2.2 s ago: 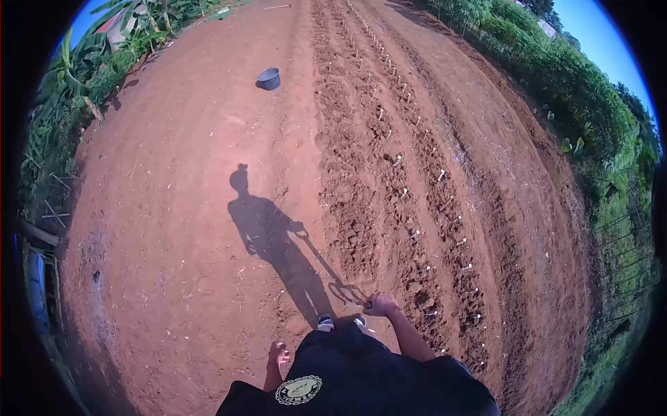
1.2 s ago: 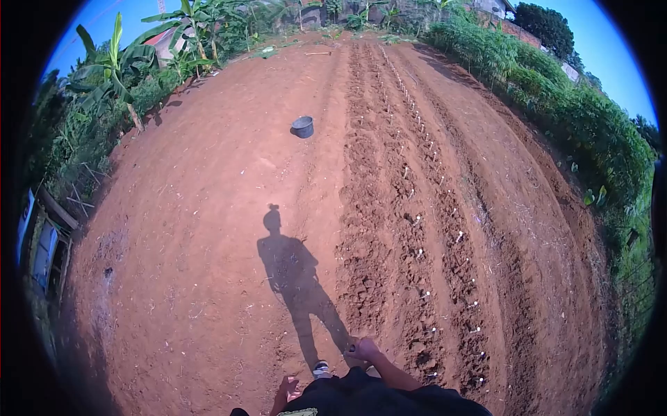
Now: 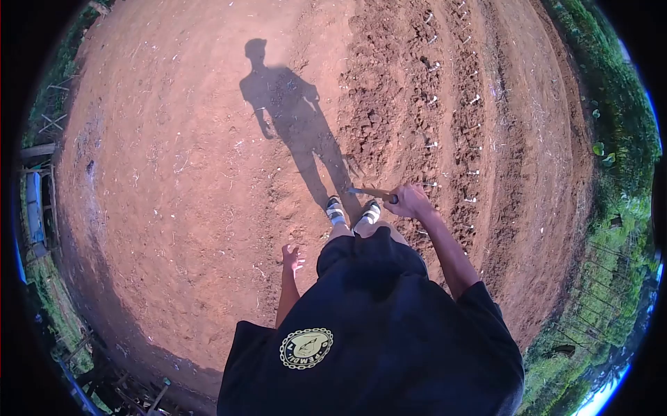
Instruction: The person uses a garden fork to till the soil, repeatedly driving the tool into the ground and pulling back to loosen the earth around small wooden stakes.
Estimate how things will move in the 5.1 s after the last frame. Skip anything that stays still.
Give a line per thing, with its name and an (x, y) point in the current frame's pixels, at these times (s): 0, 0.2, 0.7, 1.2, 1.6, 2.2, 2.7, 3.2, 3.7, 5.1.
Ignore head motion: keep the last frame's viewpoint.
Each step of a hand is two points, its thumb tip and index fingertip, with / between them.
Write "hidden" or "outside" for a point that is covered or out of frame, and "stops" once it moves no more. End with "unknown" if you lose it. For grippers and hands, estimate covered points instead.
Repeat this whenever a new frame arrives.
garden fork with D-shaped handle: (372, 193) (369, 189) (370, 191) (387, 185) (380, 181) (382, 173) (383, 185) (375, 210) (357, 216) (373, 186)
left hand: (297, 247)/(289, 244) (287, 248)/(278, 245) (283, 254)/(274, 252) (290, 261)/(284, 260) (287, 247)/(278, 244) (281, 242)/(273, 235) (286, 270)/(280, 262) (308, 286)/(304, 279) (284, 299)/(279, 295) (294, 307)/(291, 301)
right hand: (389, 204)/(397, 201) (378, 211)/(388, 208) (383, 207)/(392, 204) (384, 192)/(395, 183) (386, 196)/(392, 197) (382, 187)/(388, 185) (378, 203)/(383, 203) (370, 270)/(375, 269) (366, 277)/(367, 280) (397, 188)/(403, 188)

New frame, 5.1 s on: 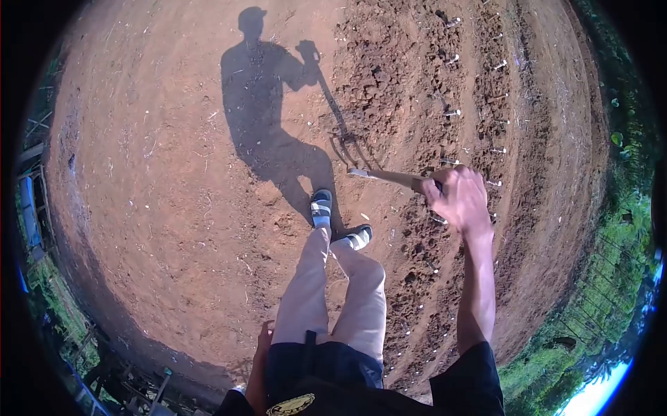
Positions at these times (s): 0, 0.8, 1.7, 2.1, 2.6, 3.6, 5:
garden fork with D-shaped handle: (388, 177) (385, 171) (402, 160) (401, 140) (401, 137) (405, 189) (355, 206)
left hand: (276, 330)/(272, 320) (284, 257)/(281, 248) (450, 172)/(441, 170) (440, 143)/(433, 143) (442, 138)/(434, 141) (425, 210)/(422, 207) (347, 265)/(353, 255)
right hand: (432, 183)/(440, 181) (431, 180)/(439, 182) (422, 199)/(423, 190) (418, 177)/(419, 169) (418, 169)/(419, 166) (406, 221)/(410, 220) (355, 280)/(358, 281)

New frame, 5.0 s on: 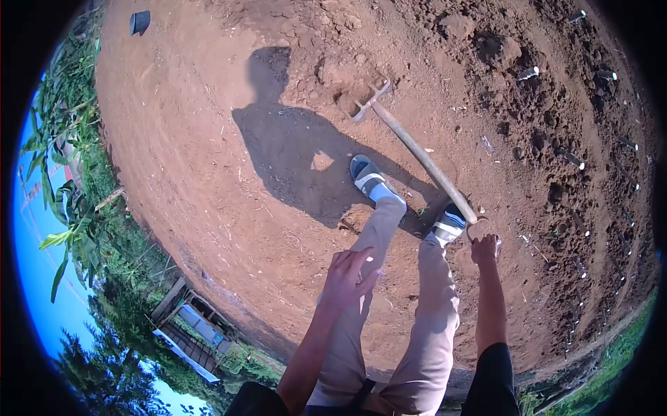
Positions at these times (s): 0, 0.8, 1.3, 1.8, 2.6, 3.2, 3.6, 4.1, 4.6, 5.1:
garden fork with D-shaped handle: (411, 145) hidden (105, 269) (147, 278) (360, 251) (152, 194) (175, 152) (178, 172) (238, 250) (410, 219)
left hand: (376, 271)/(374, 251) (266, 347)/(254, 332) (288, 354)/(283, 339) (270, 351)/(270, 336) (195, 276)/(202, 259) (226, 304)/(232, 296) (219, 287)/(224, 276) (267, 345)/(272, 336) (289, 359)/(287, 348) (323, 379)/(319, 366)

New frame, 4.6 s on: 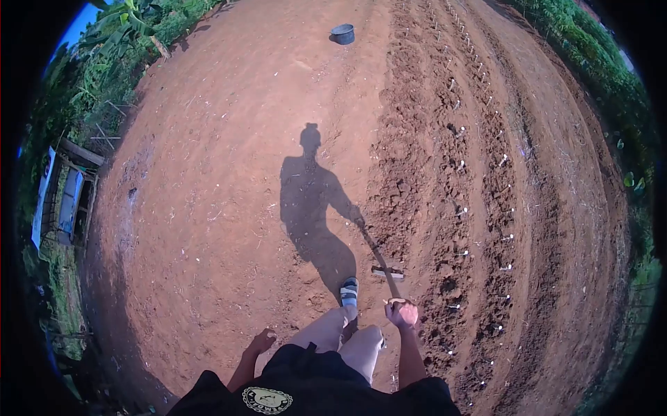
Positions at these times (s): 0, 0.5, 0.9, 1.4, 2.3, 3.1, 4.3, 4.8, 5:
garden fork with D-shaped handle: (393, 287) (395, 315) (390, 313) (387, 309) (382, 282) (378, 323) (393, 316) (395, 302) (391, 288)
left hand: (275, 339)/(272, 332) (324, 354)/(324, 347) (349, 364)/(345, 356) (349, 350)/(348, 345) (271, 357)/(263, 348) (307, 384)/(302, 379) (285, 330)/(286, 328) (294, 325)/(292, 325) (286, 315)/(285, 314)
right hand: (390, 304)/(396, 308) (380, 362)/(386, 364) (376, 371)/(380, 372) (373, 374)/(377, 374) (402, 271)/(414, 280) (387, 325)/(401, 325) (390, 315)/(405, 311) (391, 299)/(405, 300) (387, 285)/(400, 284)

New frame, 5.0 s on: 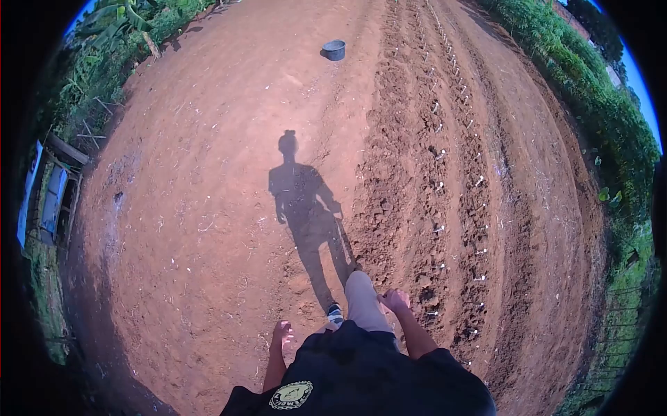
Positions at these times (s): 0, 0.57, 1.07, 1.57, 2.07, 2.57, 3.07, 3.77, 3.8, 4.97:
garden fork with D-shaped handle: (381, 298) (389, 300) (386, 282) (381, 301) (393, 310) (397, 321) (393, 320) (372, 327) (372, 327) (362, 338)
left hand: (290, 324)/(288, 322) (290, 338)/(287, 337) (278, 321)/(274, 314) (267, 373)/(263, 369) (274, 359)/(270, 354) (374, 332)/(372, 330) (382, 330)/(381, 329) (326, 332)/(324, 332) (329, 334)/(326, 334) (344, 365)/(340, 361)
right hand: (379, 296)/(389, 295) (390, 309)/(395, 312) (389, 264)/(395, 266) (378, 305)/(385, 310) (383, 311)/(385, 316) (374, 339)/(376, 340) (374, 341)/(377, 342) (352, 361)/(359, 361) (351, 363)/(358, 363) (349, 389)/(351, 388)

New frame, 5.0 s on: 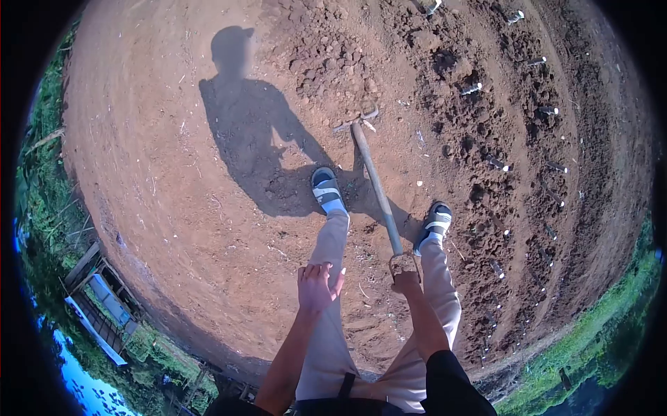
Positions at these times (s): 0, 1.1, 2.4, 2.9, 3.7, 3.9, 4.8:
garden fork with D-shaped handle: (376, 184) (235, 291) (188, 260) (212, 222) (376, 158) (380, 164) (387, 205)
left hand: (340, 273)/(329, 267) (244, 325)/(243, 316) (229, 326)/(230, 317) (237, 340)/(232, 324) (206, 312)/(201, 294) (212, 339)/(208, 319) (265, 363)/(265, 355)
right hand: (393, 286)/(398, 280) (260, 355)/(306, 336) (204, 321)/(260, 288) (216, 286)/(298, 222) (436, 273)/(450, 241) (432, 262)/(445, 239) (418, 306)/(425, 309)

